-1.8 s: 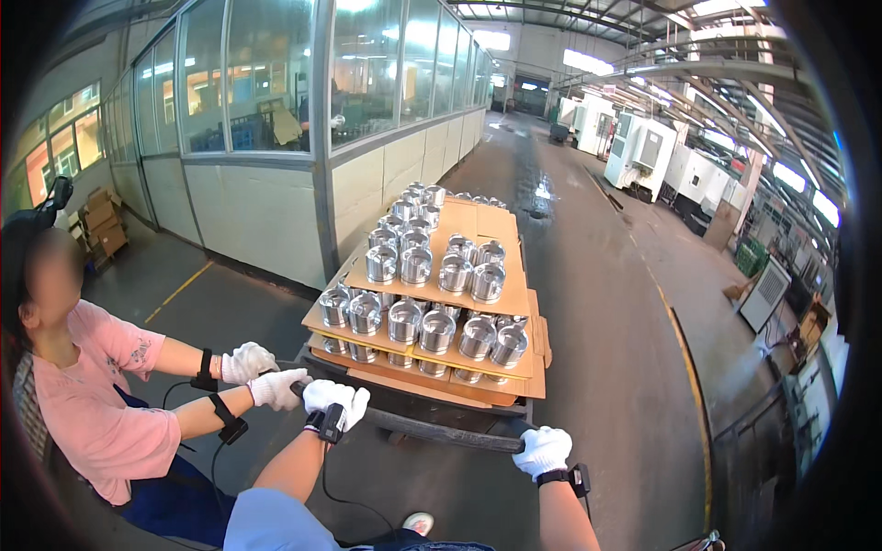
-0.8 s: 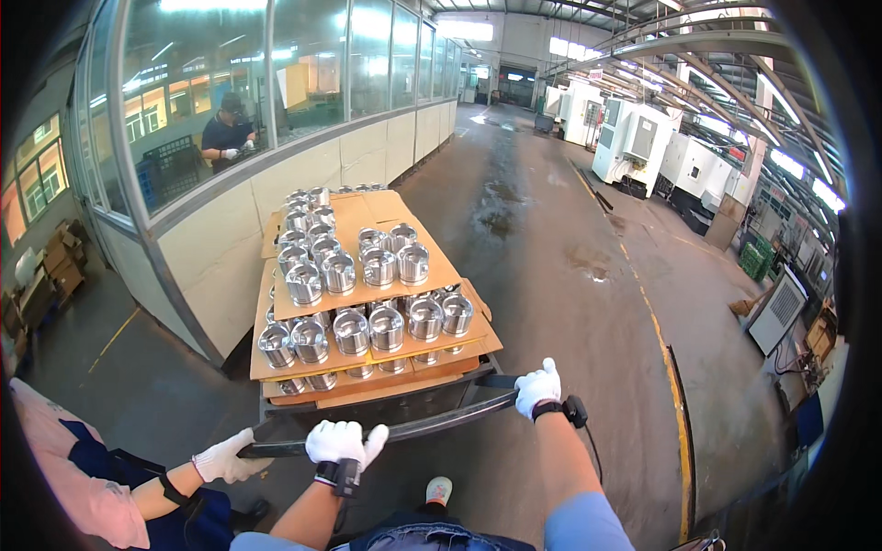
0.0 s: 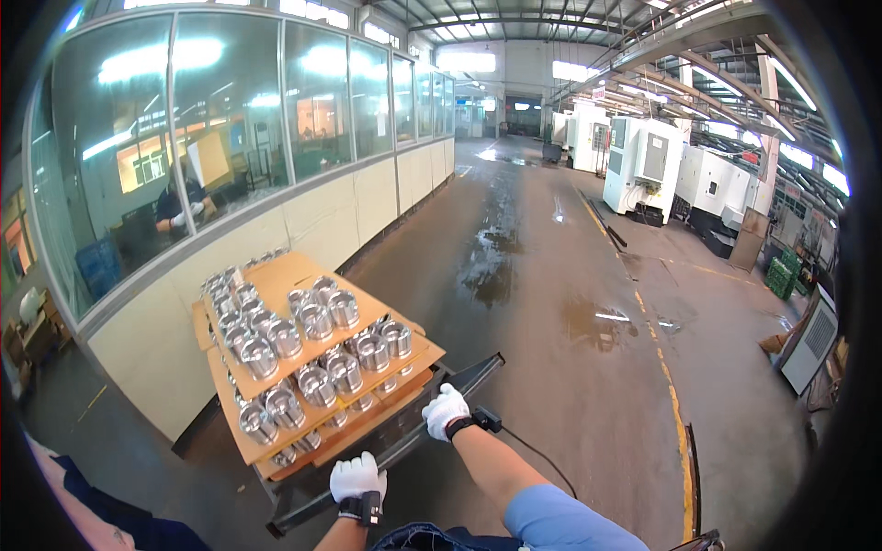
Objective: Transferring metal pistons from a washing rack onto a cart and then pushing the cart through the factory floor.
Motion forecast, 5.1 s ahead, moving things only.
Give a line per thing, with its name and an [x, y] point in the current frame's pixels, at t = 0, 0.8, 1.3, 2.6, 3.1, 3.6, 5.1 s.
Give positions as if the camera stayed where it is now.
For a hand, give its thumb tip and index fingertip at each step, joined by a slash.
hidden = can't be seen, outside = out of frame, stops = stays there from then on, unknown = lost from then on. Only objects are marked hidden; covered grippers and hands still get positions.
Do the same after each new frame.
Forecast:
flat cart stacked with pistons on cardboard: [314, 361] [303, 358] [308, 354] [241, 392] [241, 392] hidden hidden
left hand: [383, 474]/[368, 467] [408, 424]/[401, 418] [433, 413]/[414, 388] unknown
right hand: [437, 423]/[435, 423] [442, 366]/[438, 367] [441, 348]/[440, 350] [418, 543]/[421, 538] outside unknown

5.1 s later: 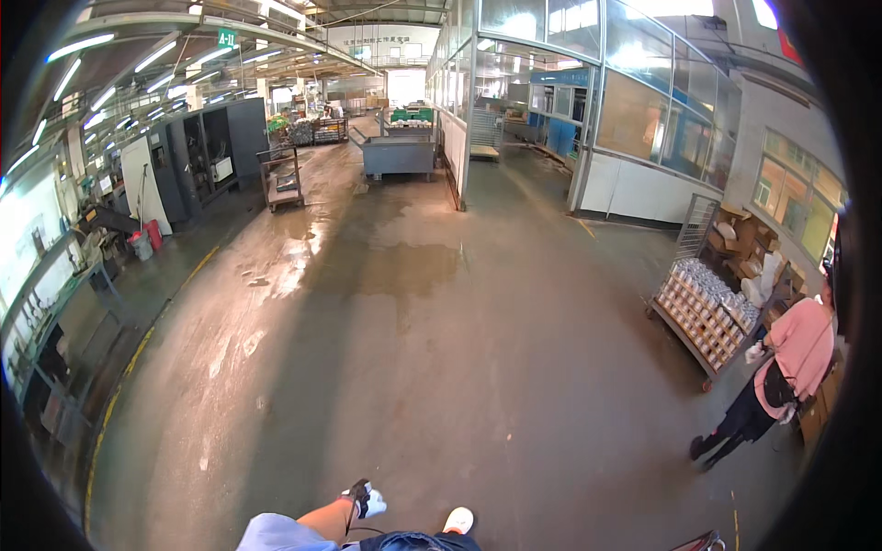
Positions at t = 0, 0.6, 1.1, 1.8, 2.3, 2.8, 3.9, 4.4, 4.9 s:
left hand: [378, 513]/[375, 510] [426, 408]/[421, 411] [451, 334]/[449, 337] [473, 238]/[470, 242] [473, 228]/[472, 232] [488, 191]/[485, 195] [506, 164]/[503, 167] [501, 165]/[502, 167] [517, 145]/[515, 148]
right hand: outside [558, 414]/[559, 418] [560, 356]/[562, 361] [541, 258]/[542, 263] [545, 229]/[546, 231] [537, 215]/[538, 219] [539, 182]/[540, 186] [544, 167]/[544, 169] [540, 164]/[542, 167]

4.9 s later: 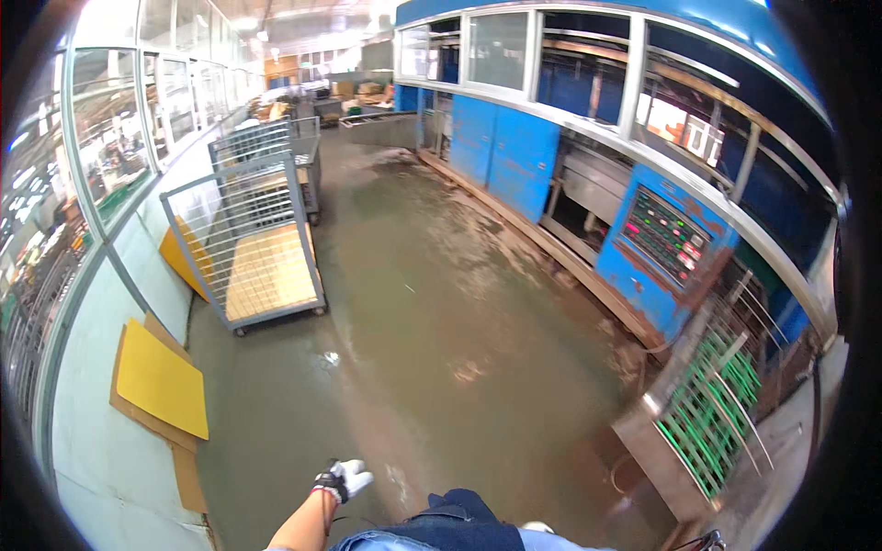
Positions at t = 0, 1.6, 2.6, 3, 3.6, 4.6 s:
left hand: [368, 478]/[361, 473] [317, 196]/[304, 203] [281, 181]/[274, 193] [284, 189]/[278, 202] [290, 159]/[274, 160] [269, 149]/[263, 160]
right hand: [509, 539]/[515, 540] [396, 190]/[396, 196] unknown

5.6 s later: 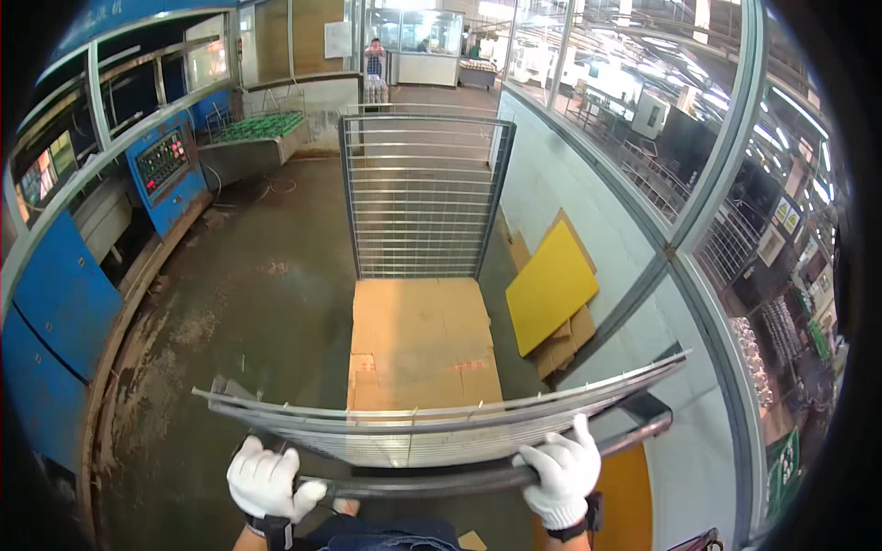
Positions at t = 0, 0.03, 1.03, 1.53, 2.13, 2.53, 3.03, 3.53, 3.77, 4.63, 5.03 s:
empty wire-sided cart with cardboard liner: [420, 344] [416, 342] [401, 268] [413, 232] [415, 202] [416, 182] [422, 162] [418, 150] [418, 146] [429, 129] [432, 124]
left hand: [327, 489]/[286, 464] [322, 490]/[282, 467] [299, 257]/[283, 249] [334, 196]/[331, 188] [360, 156]/[359, 152] [369, 138]/[368, 133] [373, 120]/[372, 118] [376, 104]/[377, 103] [378, 101]/[379, 99] [399, 86]/[399, 85] [406, 85]/[406, 85]
right hand: [528, 465]/[529, 457] [528, 464]/[531, 456] [500, 281]/[496, 279] [495, 206]/[494, 205] [486, 164]/[483, 160] [476, 147]/[475, 144] [461, 123]/[461, 121] [454, 111]/[454, 108] [452, 108]/[451, 105] [459, 94]/[458, 92] [461, 94]/[460, 92]

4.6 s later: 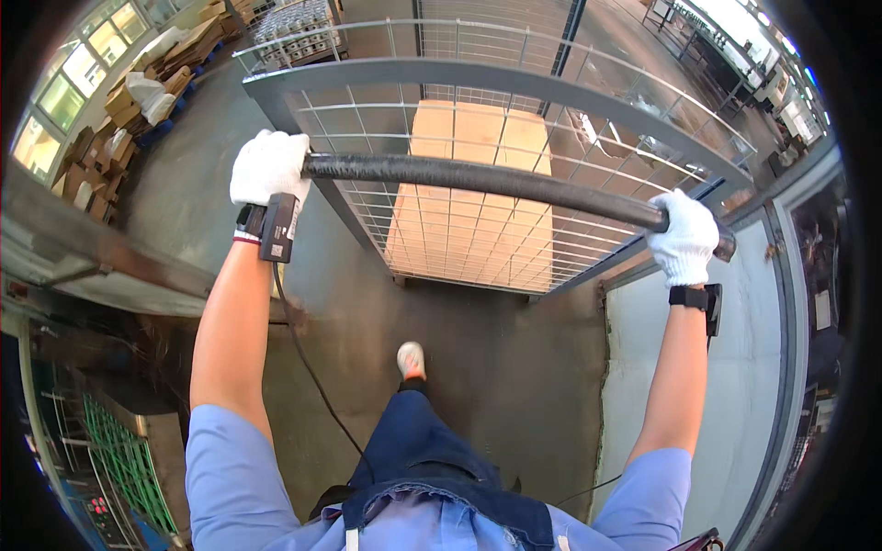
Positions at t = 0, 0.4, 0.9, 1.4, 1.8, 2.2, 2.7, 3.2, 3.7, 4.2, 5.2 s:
empty wire-sided cart with cardboard liner: [475, 193] [474, 85] [497, 25] [485, 12] [488, 1] [501, 11] [501, 47] stops
wire-sided cart loaded with pistons: [296, 34] [296, 34] [296, 34] [296, 34] [296, 34] [296, 34] [296, 34] [296, 34] [296, 34] [296, 34] [307, 10]
left hand: [301, 159]/[300, 156] [352, 76]/[353, 73] [398, 24]/[400, 21] outside/[429, 1] outside [450, 9]/[449, 1] outside outside outside outside outside
right hand: [658, 222]/[656, 204] [627, 132]/[624, 117] [602, 56]/[599, 49] [594, 34]/[590, 27] [597, 14]/[594, 12] outside/[626, 1] [484, 28]/[483, 31] outside outside outside outside

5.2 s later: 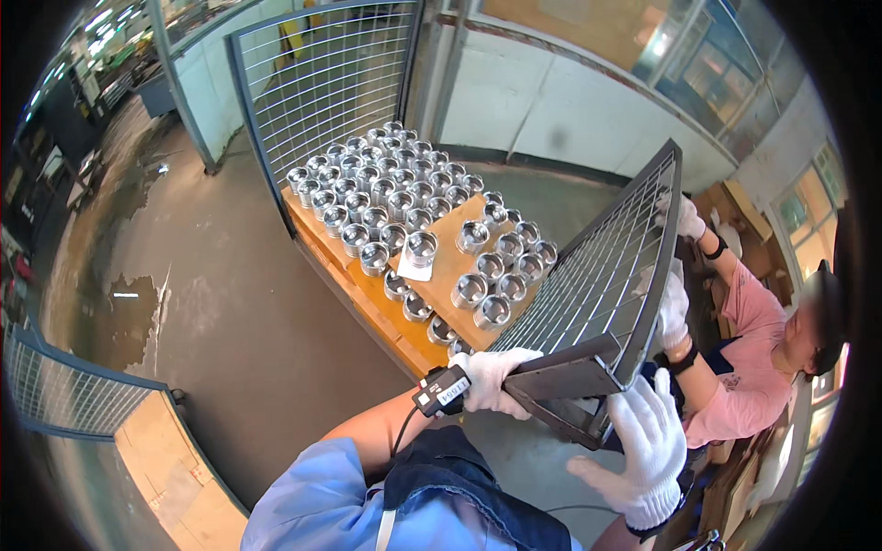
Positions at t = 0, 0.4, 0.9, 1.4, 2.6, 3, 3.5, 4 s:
wire-sided cart loaded with pistons: [413, 241] [421, 231] [425, 234] [378, 256] [319, 161] [315, 145] [319, 126] [326, 103]
left hand: [529, 413]/[552, 374] [556, 425]/[539, 352] [512, 429]/[514, 420] [305, 387]/[294, 390] [166, 179]/[164, 178] [171, 151]/[168, 149] [184, 113]/[182, 109] [198, 83]/[198, 78]
right hand: [583, 460]/[617, 400] [607, 385]/[611, 382] [611, 375]/[625, 361] [494, 299]/[484, 285] [394, 143]/[392, 130] [367, 125]/[365, 116] [355, 87]/[349, 81] [347, 67]/[345, 58]

